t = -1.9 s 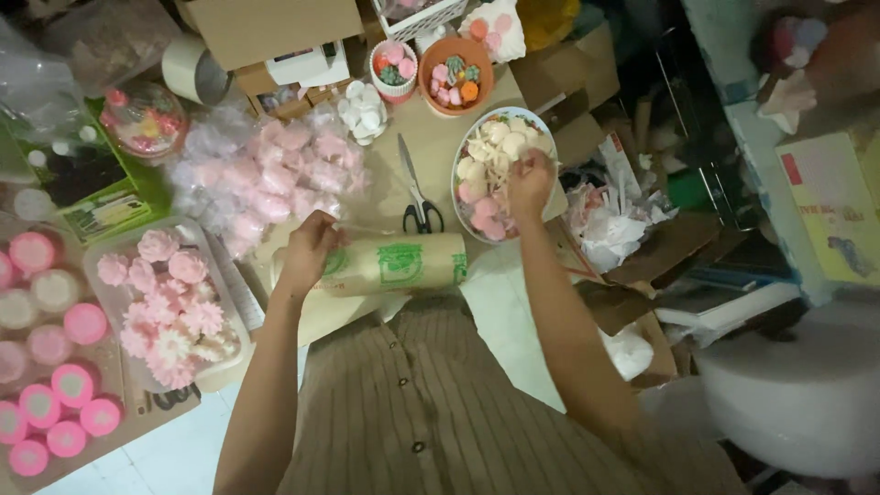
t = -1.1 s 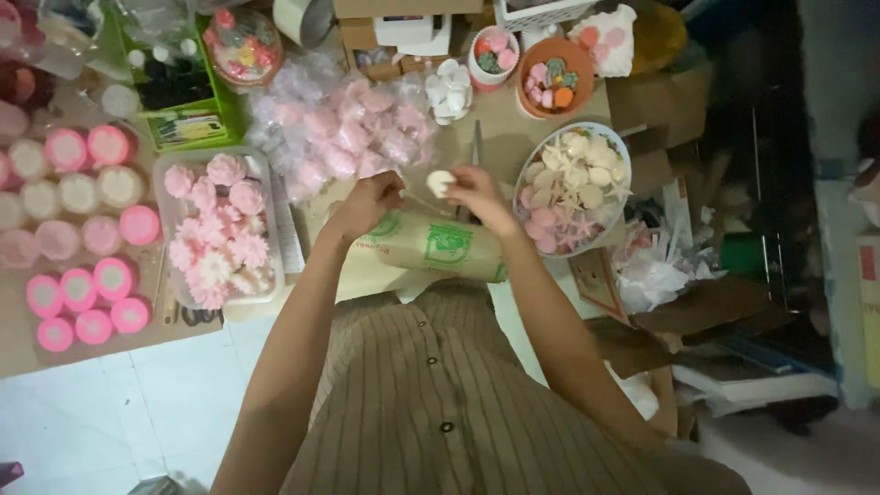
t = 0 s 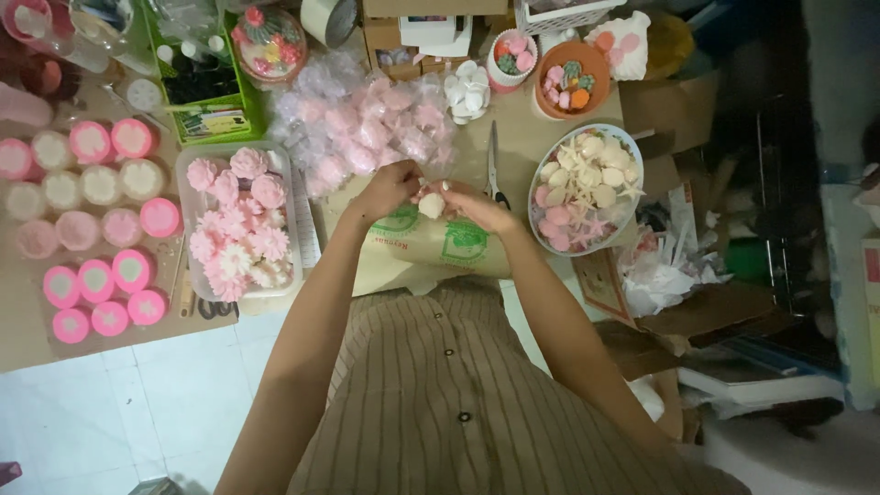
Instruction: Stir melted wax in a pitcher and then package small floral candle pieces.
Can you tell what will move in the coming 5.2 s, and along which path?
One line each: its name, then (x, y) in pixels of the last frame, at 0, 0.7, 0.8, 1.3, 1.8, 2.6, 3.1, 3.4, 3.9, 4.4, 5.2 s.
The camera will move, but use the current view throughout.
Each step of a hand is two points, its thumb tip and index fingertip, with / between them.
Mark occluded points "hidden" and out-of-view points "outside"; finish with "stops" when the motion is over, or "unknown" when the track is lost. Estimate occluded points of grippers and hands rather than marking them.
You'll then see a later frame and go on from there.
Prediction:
cream shell-shaped candle piece: (432, 205) (429, 211) (428, 210) (421, 201) (418, 206) (421, 203) (422, 206) (424, 202) (425, 198) (425, 197) (354, 180)
black-handled scissors: (494, 179) (494, 179) (494, 179) (494, 179) (471, 171) (451, 250) (470, 258) (494, 241) (482, 259) (437, 251) (474, 162)
clear piece of cling film: hidden hidden hidden hidden hidden hidden hidden hidden hidden (418, 201) (356, 182)
left hand: (415, 183)/(419, 182) (417, 199)/(417, 192) (413, 196)/(416, 189) (420, 211)/(420, 202) (415, 207)/(417, 206) (417, 200)/(421, 198) (418, 206)/(420, 201) (418, 205)/(421, 201) (420, 201)/(423, 195) (422, 196)/(423, 194) (345, 185)/(345, 181)
right hand: (442, 189)/(423, 193) (430, 228)/(421, 203) (431, 227)/(422, 206) (427, 218)/(431, 209) (470, 197)/(486, 188) (473, 256)/(446, 268) (483, 269)/(473, 282) (490, 272)/(501, 249) (501, 284)/(500, 257) (456, 279)/(459, 249) (456, 191)/(465, 177)

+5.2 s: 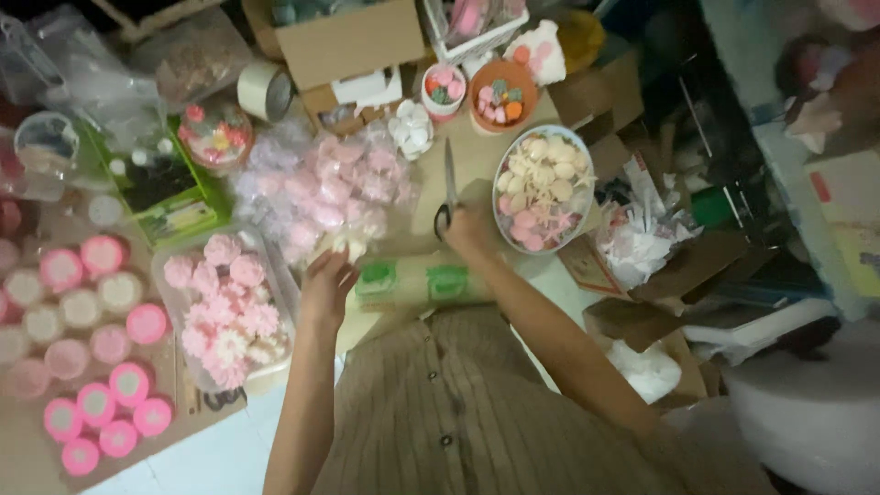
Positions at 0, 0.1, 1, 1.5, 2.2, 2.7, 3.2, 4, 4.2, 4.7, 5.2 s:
cream shell-shaped candle piece: (348, 246) (341, 245) (422, 165) (457, 163) (438, 192) (445, 198) (451, 229) (447, 293) (451, 295) (453, 262) (463, 263)
clear piece of cling film: (349, 247) (344, 245) (423, 166) (458, 165) (444, 192) (447, 194) (456, 222) (454, 289) (457, 292) (457, 262) (467, 258)
left hand: (341, 253)/(339, 249) (335, 258)/(331, 254) (411, 170)/(409, 172) (445, 169)/(443, 161) (424, 199)/(432, 189) (431, 206)/(442, 195) (432, 229)/(449, 224) (433, 282)/(451, 275) (434, 291)/(450, 278) (440, 276)/(437, 260) (451, 273)/(459, 256)
right hand: (442, 227)/(446, 212) (421, 234)/(417, 221) (496, 235)/(496, 185) (444, 257)/(441, 214) (469, 195)/(466, 188) (464, 194)/(456, 189) (466, 230)/(467, 223) (463, 275)/(484, 274) (469, 280)/(497, 283) (478, 275)/(480, 246) (488, 257)/(493, 246)

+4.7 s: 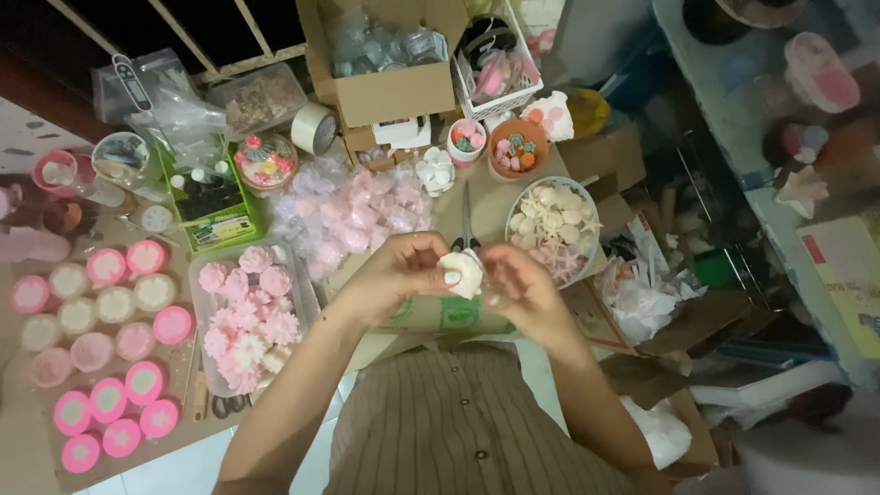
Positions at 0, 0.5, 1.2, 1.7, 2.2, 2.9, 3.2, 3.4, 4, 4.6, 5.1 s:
cream shell-shaped candle piece: (462, 274) (471, 276) (477, 283) (476, 297) (480, 297) (482, 276) (477, 276) (479, 284) (484, 285) (501, 272) (495, 284)
clear piece of cling film: (466, 274) (475, 272) (477, 285) (479, 296) (483, 297) (486, 274) (480, 273) (480, 284) (485, 286) (503, 272) (500, 284)
left hand: (450, 283)/(447, 270) (460, 282)/(468, 268) (464, 287)/(475, 265) (471, 305)/(481, 285) (473, 308)/(483, 292) (477, 289)/(486, 265) (476, 289)/(486, 266) (477, 295)/(494, 263) (481, 299)/(489, 278) (489, 283)/(497, 259) (487, 297)/(496, 275)
right hand: (484, 288)/(487, 262) (494, 275)/(499, 265) (477, 276)/(466, 275) (501, 285)/(486, 270) (511, 299)/(499, 282) (512, 260)/(507, 253) (500, 265)/(487, 258) (500, 273)/(486, 268) (499, 289)/(500, 274) (514, 291)/(526, 263) (523, 276)/(524, 274)

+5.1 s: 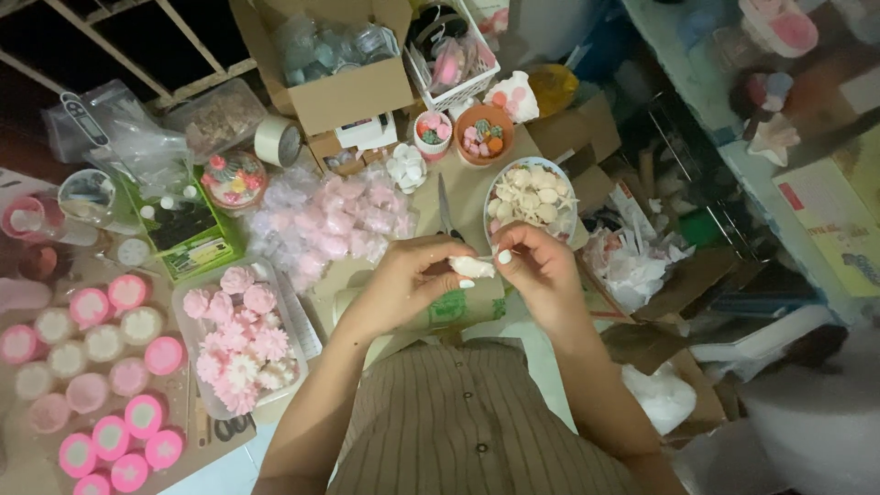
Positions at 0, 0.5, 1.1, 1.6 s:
cream shell-shaped candle piece: (472, 267) (472, 263) (465, 282) (483, 300)
clear piece of cling film: (476, 265) (473, 262) (466, 282) (483, 300)
left hand: (465, 280)/(470, 257) (465, 278)/(478, 254) (458, 291)/(476, 263) (481, 313)/(489, 297)
right hand: (498, 255)/(499, 252) (484, 240)/(476, 235) (474, 271)/(461, 268) (482, 295)/(467, 292)

